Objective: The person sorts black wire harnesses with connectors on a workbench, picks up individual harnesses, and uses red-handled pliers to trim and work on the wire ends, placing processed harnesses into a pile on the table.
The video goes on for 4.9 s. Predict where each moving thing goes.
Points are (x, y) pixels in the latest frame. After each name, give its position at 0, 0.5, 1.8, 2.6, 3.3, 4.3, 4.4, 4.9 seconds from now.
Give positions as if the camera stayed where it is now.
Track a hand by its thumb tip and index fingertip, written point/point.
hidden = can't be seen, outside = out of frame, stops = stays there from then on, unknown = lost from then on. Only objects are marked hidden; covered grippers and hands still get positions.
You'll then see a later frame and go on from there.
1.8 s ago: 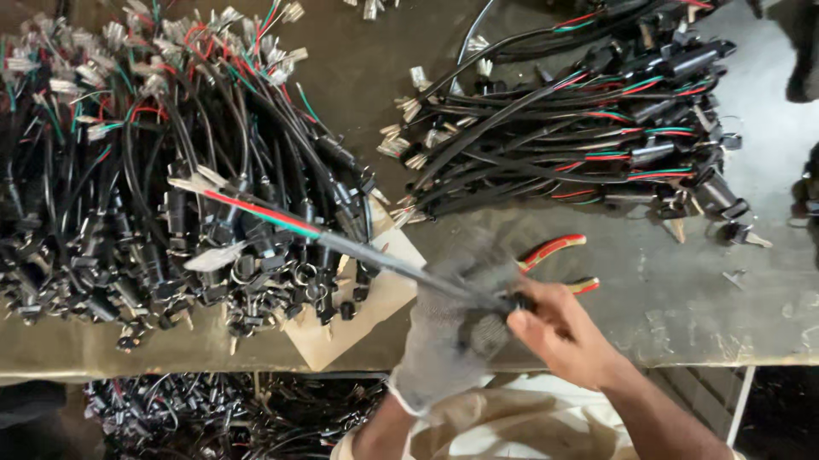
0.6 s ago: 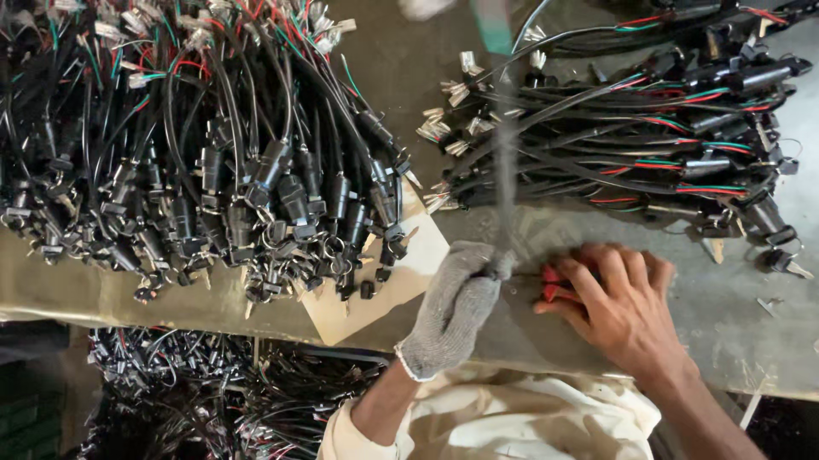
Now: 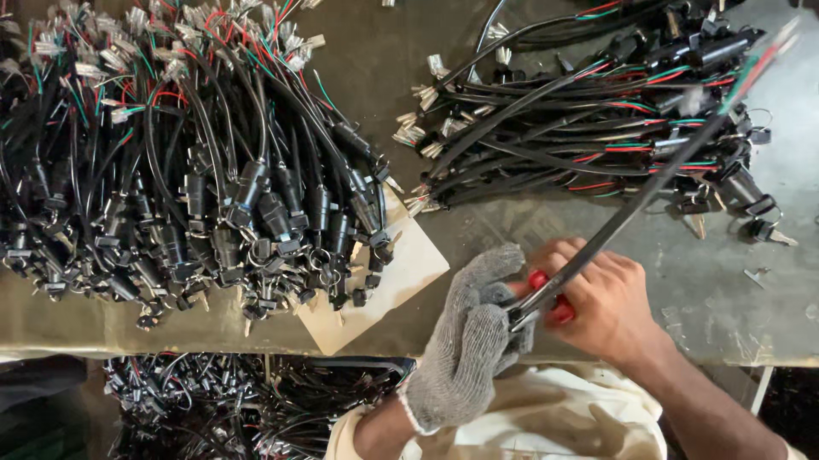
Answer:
red and yellow handled pliers: (548, 299) (537, 300) (549, 315) (541, 254) stops
black key-switch wire harness: (621, 220) (557, 185) (632, 260) (263, 154) stops
black key-switch wire harness: hidden hidden hidden hidden (695, 257) (544, 319) (543, 319) (604, 382)
left hand: (501, 318)/(510, 265) (516, 323)/(490, 255) (509, 350)/(518, 283) (480, 288)/(447, 227) (524, 276)/(537, 255) (501, 326)/(521, 296) (517, 331)/(528, 297) (635, 418)/(622, 380)
right hand: (545, 293)/(547, 273) (525, 310)/(526, 273) (517, 308)/(524, 278) (592, 49)/(599, 33) (691, 278)/(643, 297) (514, 341)/(507, 316) (513, 346)/(507, 308) outside/(569, 409)

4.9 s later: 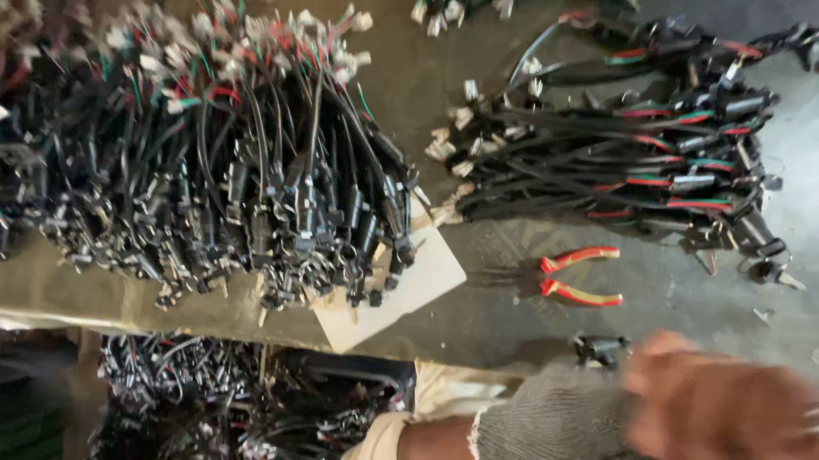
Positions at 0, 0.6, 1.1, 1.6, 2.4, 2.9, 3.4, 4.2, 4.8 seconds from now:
black key-switch wire harness: (621, 390) (597, 282) (425, 285) (431, 353) (426, 351) (422, 313) (415, 289) (454, 235) (415, 344)
left hand: (643, 436)/(632, 400) (545, 335)/(544, 313) (525, 324)/(509, 296) (488, 334)/(494, 312) (512, 340)/(521, 322) (512, 328)/(505, 283) (510, 318)/(500, 280) (530, 321)/(529, 290) (513, 374)/(526, 344)
right hand: outside/(599, 394) (742, 297)/(717, 226) (535, 334)/(538, 287) (541, 333)/(533, 299) (532, 336)/(529, 299) (526, 340)/(520, 301) (521, 332)/(521, 299) (544, 322)/(531, 330) (511, 369)/(502, 371)

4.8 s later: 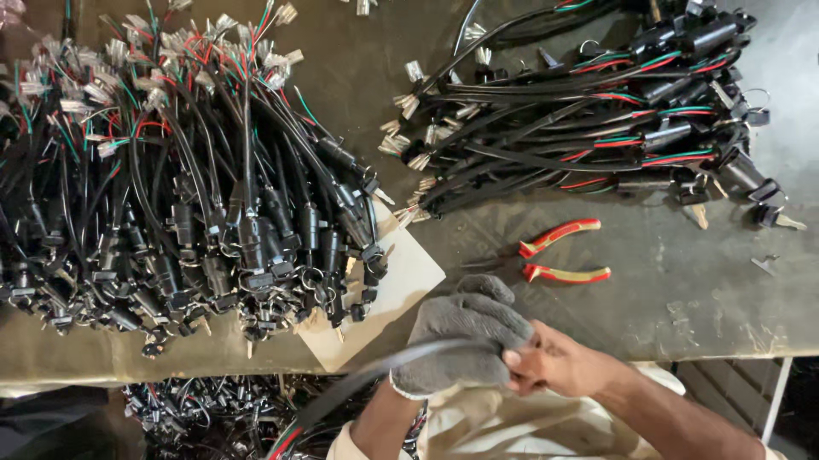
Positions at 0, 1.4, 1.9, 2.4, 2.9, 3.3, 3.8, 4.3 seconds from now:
red and yellow handled pliers: (537, 259) (540, 299) (533, 294) (543, 314) (539, 315) (549, 314) (541, 249) (541, 249)
black key-switch wire harness: (403, 355) (550, 189) (508, 209) (590, 216) (598, 209) (578, 220) (150, 165) (153, 153)
left hand: (501, 379)/(511, 345) (500, 346)/(501, 296) (507, 350)/(481, 278) (497, 327)/(472, 284) (500, 332)/(475, 272) (513, 370)/(508, 295) (243, 250)/(137, 224) (514, 324)/(494, 261)
right hand: (510, 358)/(502, 360) (541, 304)/(529, 276) (527, 311)/(533, 277) (536, 312)/(548, 295) (529, 322)/(539, 295) (527, 314)/(529, 290) (571, 163)/(587, 127) (657, 67)/(679, 45)

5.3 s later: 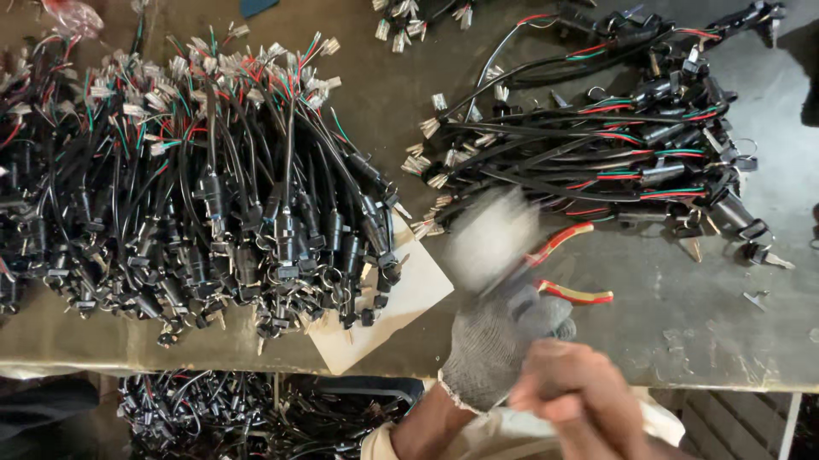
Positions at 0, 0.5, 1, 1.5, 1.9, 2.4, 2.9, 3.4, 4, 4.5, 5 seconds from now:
red and yellow handled pliers: (548, 271) (548, 271) (548, 271) (548, 271) (548, 271) (548, 271) (548, 271) (548, 271) (548, 271) (540, 277) (542, 304)
black key-switch wire harness: (531, 326) (500, 337) (614, 411) (521, 213) (432, 320) (441, 269) (429, 255) (432, 265) (469, 225) (519, 210) (591, 252)
left hand: (562, 359)/(563, 317) (447, 327)/(476, 310) (602, 423)/(603, 410) (495, 313)/(516, 295) (506, 327)/(505, 298) (519, 332)/(505, 291) (513, 320)/(503, 289) (521, 345)/(525, 304) (508, 319)/(515, 289) (482, 323)/(487, 298) (502, 341)/(508, 298)
right hand: (590, 401)/(558, 379) (507, 353)/(517, 343) (753, 400)/(739, 397) (556, 281)/(529, 262) (536, 317)/(530, 280) (535, 333)/(528, 295) (523, 324)/(515, 297) (521, 338)/(522, 347) (521, 318)/(523, 295) (540, 304)/(553, 255) (539, 322)/(532, 290)

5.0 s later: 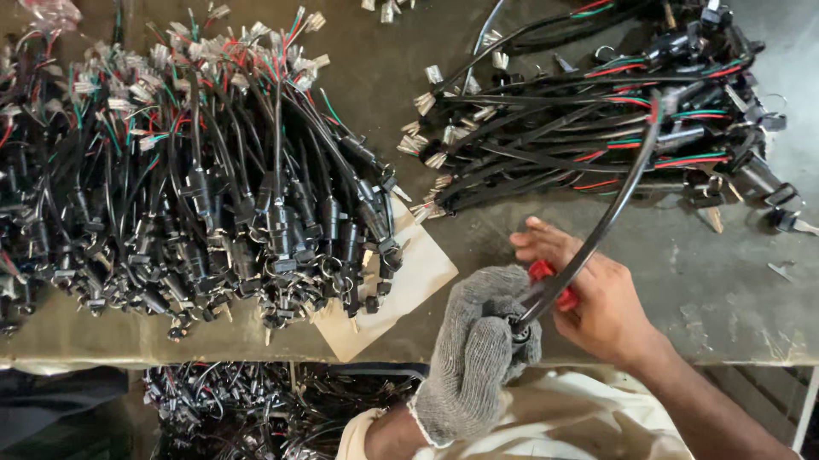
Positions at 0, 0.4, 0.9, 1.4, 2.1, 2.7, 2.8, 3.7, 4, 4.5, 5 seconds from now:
red and yellow handled pliers: (550, 285) (549, 294) (546, 300) (539, 313) (541, 300) (544, 255) stops
black key-switch wire harness: (601, 230) (572, 228) (536, 192) (568, 185) (584, 238) (235, 170) (239, 144) hidden hidden hidden hidden
black key-switch wire harness: hidden hidden hidden hidden hidden hidden (596, 99) (584, 256) (529, 374) (488, 322) (603, 362)
left hand: (508, 328)/(513, 281) (515, 346)/(506, 264) (501, 335)/(490, 279) (500, 326)/(485, 262) (501, 343)/(500, 272) (333, 248)/(226, 208) (422, 271)/(362, 219) (504, 302)/(515, 290) (499, 311)/(520, 298) (525, 358)/(543, 354) (582, 374)/(587, 352)
right hand: (548, 303)/(540, 270) (535, 304)/(541, 273) (542, 304)/(550, 285) (525, 323)/(543, 298) (526, 317)/(534, 287) (570, 134)/(595, 104) (585, 101)/(611, 86) (595, 289)/(554, 314) (554, 394)/(550, 370) (554, 366)/(553, 315) outside/(756, 256)

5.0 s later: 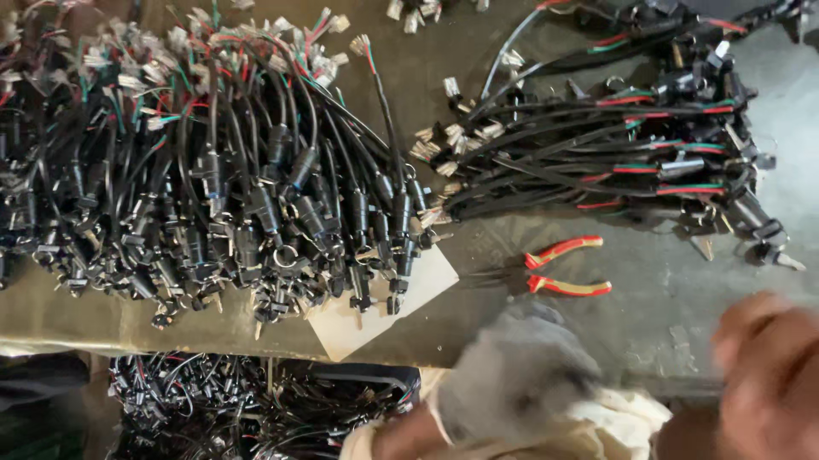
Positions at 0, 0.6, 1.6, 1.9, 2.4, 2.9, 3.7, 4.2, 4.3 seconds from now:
red and yellow handled pliers: (543, 271) (543, 271) (543, 271) (543, 271) (543, 271) (537, 272) (557, 319) (541, 319) (542, 321)
black key-switch wire harness: (601, 377) (454, 306) (452, 244) (429, 267) (458, 203) (469, 195) (603, 245) (544, 201) (550, 203)
left hand: (578, 388)/(584, 367) (512, 325)/(507, 293) (530, 329)/(529, 284) (532, 353)/(536, 323) (517, 315)/(532, 305) (494, 312)/(497, 290) (512, 328)/(511, 280) (523, 343)/(499, 278) (523, 347)/(496, 281)
right hand: outside/(752, 286) (547, 327)/(538, 293) (538, 328)/(524, 317) (528, 341)/(527, 343) (531, 327)/(519, 293) (533, 310)/(551, 253) (553, 317)/(552, 294) (532, 332)/(543, 305) (531, 334)/(542, 307)

